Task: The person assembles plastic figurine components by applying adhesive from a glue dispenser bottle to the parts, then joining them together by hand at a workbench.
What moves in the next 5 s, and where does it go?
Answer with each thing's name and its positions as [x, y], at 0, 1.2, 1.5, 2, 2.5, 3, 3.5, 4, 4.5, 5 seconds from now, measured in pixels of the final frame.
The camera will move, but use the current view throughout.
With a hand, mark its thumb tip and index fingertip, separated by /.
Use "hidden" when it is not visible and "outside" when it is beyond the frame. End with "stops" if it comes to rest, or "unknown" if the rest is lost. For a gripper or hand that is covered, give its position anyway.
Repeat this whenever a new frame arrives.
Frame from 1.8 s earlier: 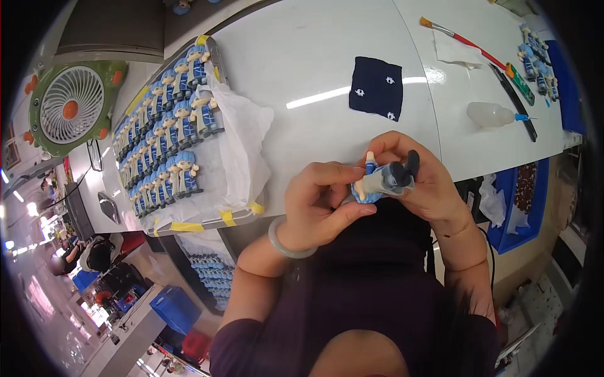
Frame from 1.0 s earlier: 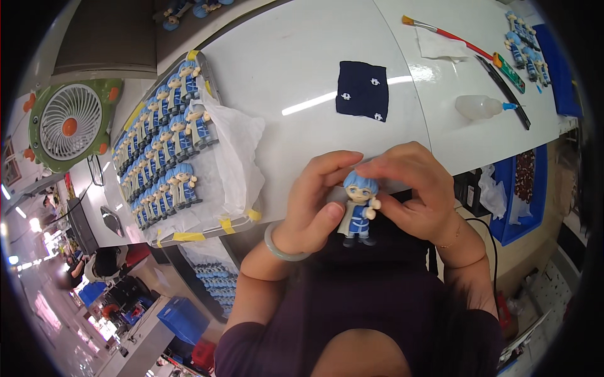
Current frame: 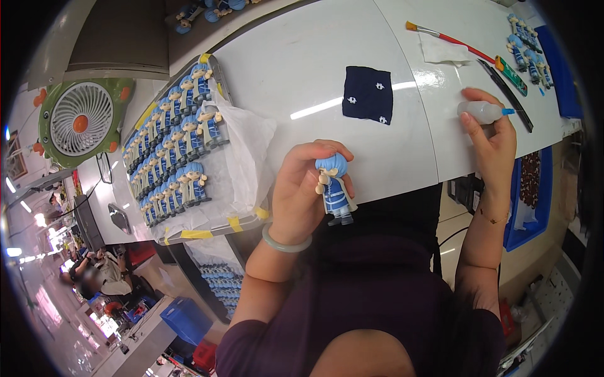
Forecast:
blue-haired caped figurine: [334, 189] [316, 200] [325, 210] [324, 205] [319, 208] [324, 202] [344, 209] [343, 212] [336, 205] [345, 205]
translucent glue bottle with blue needle tip: [482, 112] [414, 157] [379, 162] [354, 155] [352, 155] [403, 154] [415, 164] [411, 165] [415, 166] [417, 168]
left hand: [312, 174]/[330, 150] [295, 181]/[318, 159] [301, 176]/[319, 156] [299, 161]/[313, 158] [290, 164]/[314, 162] [299, 180]/[334, 173] [321, 202]/[340, 172] [320, 203]/[344, 183] [309, 202]/[336, 171] [332, 238]/[337, 177]
right hand: [465, 117]/[475, 89] [409, 170]/[407, 141] [363, 183]/[369, 155] [353, 175]/[359, 158] [346, 180]/[357, 164] [392, 178]/[392, 147] [399, 183]/[403, 158] [397, 189]/[399, 158] [401, 185]/[405, 153] [401, 186]/[405, 156]

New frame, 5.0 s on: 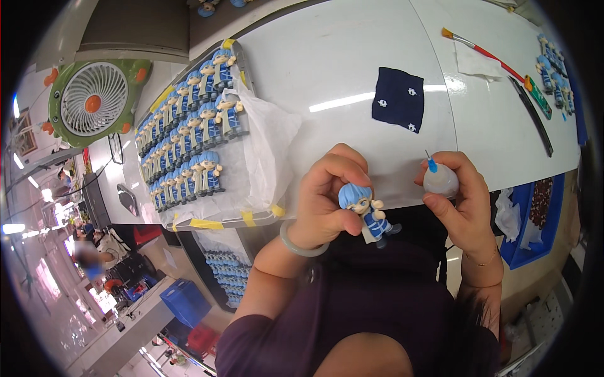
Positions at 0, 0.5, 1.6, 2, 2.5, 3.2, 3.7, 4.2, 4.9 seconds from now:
blue-haired caped figurine: [368, 214] [367, 219] [356, 208] [347, 206] [346, 207] [346, 206] [347, 206] [348, 203] [357, 193]
translucent glue bottle with blue needle tip: [440, 180] [439, 177] [409, 181] [430, 175] [429, 181] [424, 191] [419, 191] [429, 182] [514, 126]
left hand: [352, 247]/[361, 183] [360, 256]/[365, 191] [355, 193]/[373, 175] [334, 179]/[368, 180] [327, 181]/[364, 180] [329, 175]/[367, 176] [329, 177]/[368, 177] [321, 174]/[366, 172] [345, 162]/[358, 143]
right hand: [424, 197]/[430, 167] [424, 195]/[430, 165] [380, 210]/[389, 172] [420, 189]/[424, 156] [444, 189]/[431, 156] [448, 196]/[423, 185] [435, 199]/[415, 186] [456, 187]/[442, 171] [501, 132]/[511, 109]

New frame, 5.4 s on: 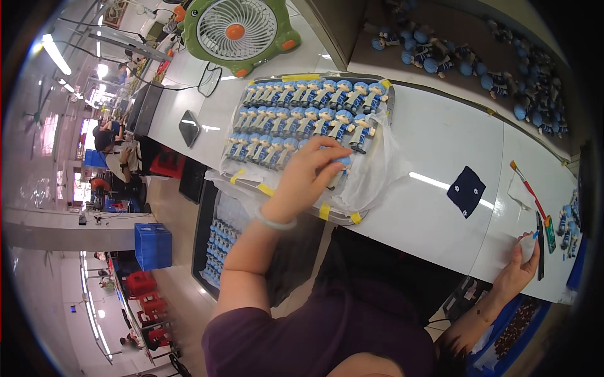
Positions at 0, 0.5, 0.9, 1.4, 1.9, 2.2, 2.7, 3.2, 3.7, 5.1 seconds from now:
blue-haired caped figurine: [342, 163] [335, 163] [330, 164] stops
translucent glue bottle with blue needle tip: [528, 247] [530, 247] [525, 246] [527, 249] [523, 251] [518, 244] [518, 242] stops
blue-haired caped figurine: hidden hidden hidden hidden hidden [469, 45] [424, 262] [425, 275] [424, 255] [425, 246]
left hand: [338, 169]/[347, 160] [320, 182]/[344, 156] [324, 189]/[334, 160] [417, 87]/[432, 63] [449, 45]/[448, 37] [464, 40]/[464, 37] [441, 230]/[447, 217] [424, 247]/[437, 248] [426, 243]/[436, 254] [427, 259]/[435, 238]
right hand: [519, 248]/[531, 236] [522, 247]/[534, 237] [513, 247]/[526, 235] [517, 248]/[527, 236] [511, 252]/[524, 238] [507, 245]/[521, 235] [448, 295]/[486, 291] [420, 298]/[436, 293] [420, 286]/[452, 248] [506, 247]/[530, 232]

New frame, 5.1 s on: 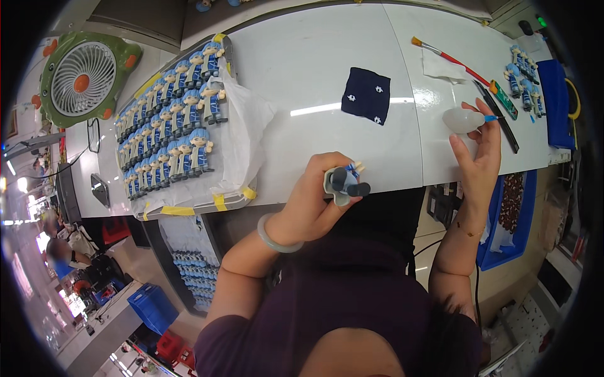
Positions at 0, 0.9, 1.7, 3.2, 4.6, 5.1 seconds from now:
translucent glue bottle with blue needle tip: [464, 120] [415, 178] [417, 177] [413, 178] [458, 152] [459, 154]
blue-haired caped figurine: [344, 182] [345, 167] [337, 168] [340, 170] [330, 163] [338, 162]
left hand: [357, 195]/[351, 167] [349, 183]/[344, 150] [340, 183]/[334, 151] [336, 183]/[333, 150] [351, 187]/[340, 154] [344, 186]/[335, 151]
right hand: [457, 135]/[479, 106] [417, 183]/[415, 160] [429, 187]/[417, 161] [421, 187]/[409, 167] [442, 161]/[453, 137] [440, 163]/[454, 138]

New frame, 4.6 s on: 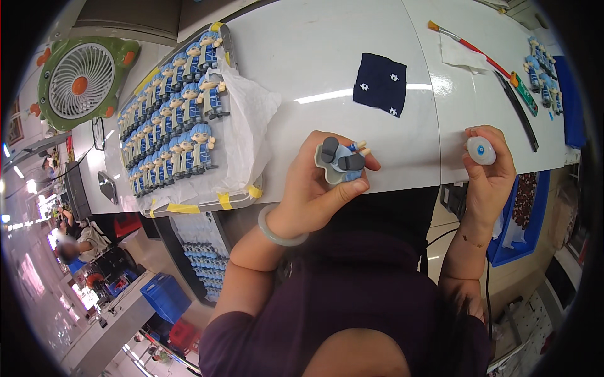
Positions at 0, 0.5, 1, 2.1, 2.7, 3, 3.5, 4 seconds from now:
translucent glue bottle with blue needle tip: [480, 151] [482, 152] [462, 173] [431, 183] [436, 176] stops
blue-haired caped figurine: [342, 160] [351, 158] [364, 164] [352, 158] [361, 161] stops
left hand: [365, 187]/[353, 150] [358, 184]/[347, 146] [374, 193]/[349, 159] [359, 191]/[336, 156] [358, 189]/[330, 160] [357, 185]/[332, 157] stops
right hand: [462, 158]/[475, 132] [460, 160]/[475, 134] [448, 179]/[459, 155] [431, 183]/[432, 161] [441, 182]/[439, 158] [446, 185]/[440, 159] stops

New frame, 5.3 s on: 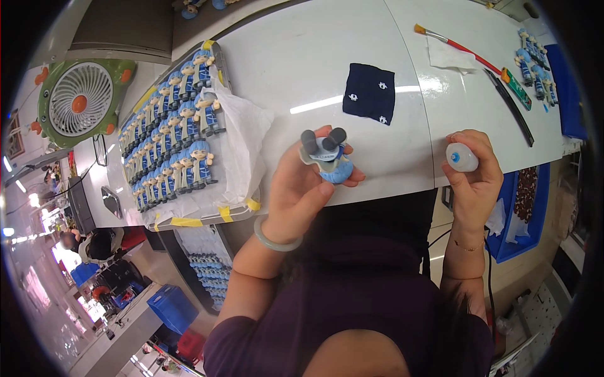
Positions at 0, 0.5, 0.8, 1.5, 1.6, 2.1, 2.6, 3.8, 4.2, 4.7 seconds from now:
translucent glue bottle with blue needle tip: [462, 157] [465, 155] [465, 155] [439, 179] [434, 185] [419, 187] [423, 182] [427, 182] [413, 182] [408, 183]
blue-haired caped figurine: [327, 156] [329, 175] [322, 166] [326, 176] [329, 178] [318, 166] [324, 169] [333, 188] [330, 190] [325, 187]
left hand: [332, 191]/[317, 126] [328, 203]/[335, 144] [319, 196]/[329, 139] [354, 218]/[297, 147] [356, 210]/[308, 157] [339, 200]/[295, 145] [350, 197]/[300, 152] [336, 193]/[324, 167] [335, 194]/[323, 170] [334, 194]/[313, 162]
right hand: [443, 166]/[455, 141] [444, 163]/[456, 139] [443, 164]/[456, 138] [429, 184]/[434, 161] [426, 188]/[429, 166] [424, 187]/[420, 166] [434, 188]/[423, 165] [425, 185]/[425, 166] [423, 185]/[410, 166] [423, 186]/[403, 169]

